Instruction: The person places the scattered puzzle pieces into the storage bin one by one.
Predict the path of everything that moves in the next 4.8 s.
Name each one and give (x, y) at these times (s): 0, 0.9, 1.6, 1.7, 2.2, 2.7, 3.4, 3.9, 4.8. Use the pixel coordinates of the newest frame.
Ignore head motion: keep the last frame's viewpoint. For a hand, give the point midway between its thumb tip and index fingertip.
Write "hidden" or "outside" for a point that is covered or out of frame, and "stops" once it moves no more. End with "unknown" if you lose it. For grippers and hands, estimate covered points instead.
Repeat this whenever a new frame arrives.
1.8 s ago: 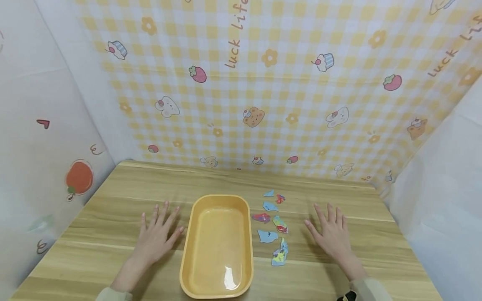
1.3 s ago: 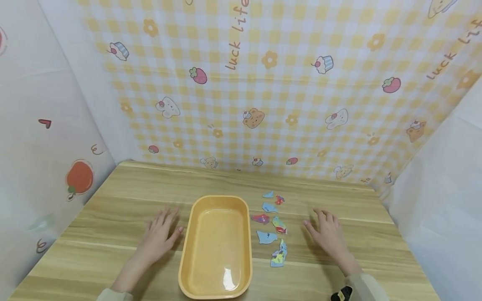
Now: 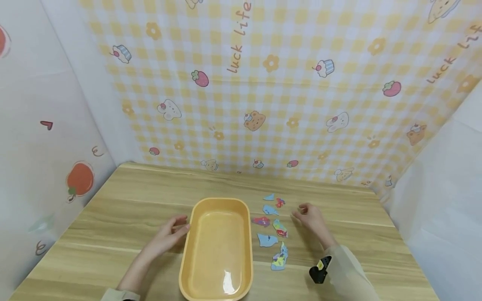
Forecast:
small red and purple puzzle piece: (280, 202) (280, 202) (279, 203) (279, 202) (279, 200) (281, 199) (276, 197) (261, 197) (237, 214)
right hand: (295, 212) (284, 205) (278, 207) (277, 207) (277, 204) (279, 200) (272, 195) (259, 195) (232, 215)

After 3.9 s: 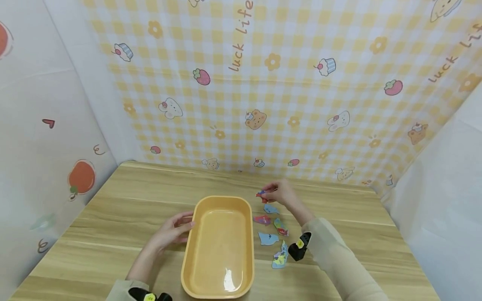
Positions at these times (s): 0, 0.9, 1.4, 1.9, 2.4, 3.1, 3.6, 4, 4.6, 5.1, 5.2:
small red and purple puzzle piece: (262, 196) (238, 212) (236, 220) (236, 224) stops
right hand: (260, 194) (233, 213) (231, 217) (231, 217) (228, 214) (241, 197) (262, 196) (274, 199) (268, 200) stops

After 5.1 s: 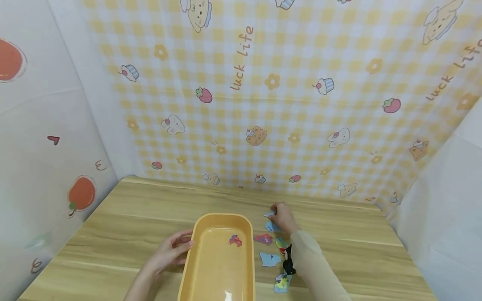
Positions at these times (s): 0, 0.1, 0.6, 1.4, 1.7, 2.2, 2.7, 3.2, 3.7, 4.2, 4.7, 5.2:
small light blue triangular puzzle piece: (270, 214) (270, 214) (269, 215) (270, 214) (265, 213) (256, 211) (241, 213) (229, 220) (221, 231) (221, 235) stops
right hand: (268, 215) (268, 216) (268, 219) (269, 218) (264, 217) (253, 214) (238, 216) (226, 222) (219, 231) (219, 234) (219, 231) (222, 222)

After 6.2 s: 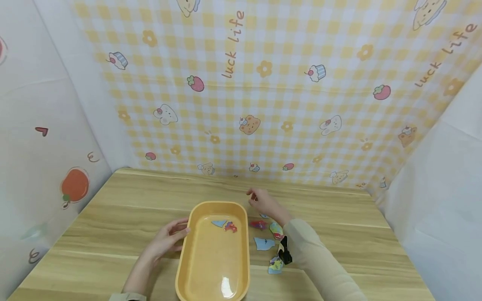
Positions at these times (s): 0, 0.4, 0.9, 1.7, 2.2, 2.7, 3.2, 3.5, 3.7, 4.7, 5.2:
light blue puzzle piece with dark mark: (264, 216) (264, 216) (264, 216) (264, 213) (264, 212) (263, 213) (262, 208) (257, 205) (255, 203) (236, 205) (224, 213)
right hand: (245, 199) (252, 203) (261, 210) (261, 216) (262, 215) (264, 215) (261, 210) (255, 206) (252, 204) (231, 203) (218, 209)

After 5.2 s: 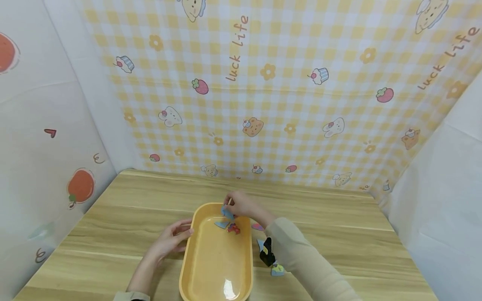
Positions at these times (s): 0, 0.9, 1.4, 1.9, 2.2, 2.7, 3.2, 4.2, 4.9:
light blue puzzle piece with dark mark: (227, 214) (213, 227) stops
right hand: (221, 210) (209, 223) (206, 226) (204, 224) (204, 223) (212, 211) (228, 204) (261, 212) (274, 226)

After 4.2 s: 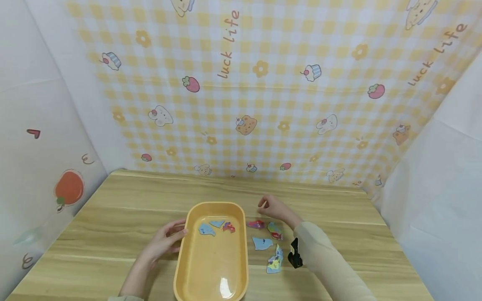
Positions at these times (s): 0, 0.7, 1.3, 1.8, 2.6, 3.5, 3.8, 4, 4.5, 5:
green and red puzzle piece: (275, 230) (275, 230) (274, 231) (274, 231) (272, 224) (254, 212) (247, 212) (240, 214) (228, 223) (226, 235)
right hand: (256, 211) (269, 225) (270, 230) (269, 230) (266, 224) (247, 212) (240, 210) (233, 212) (223, 222) (223, 233)

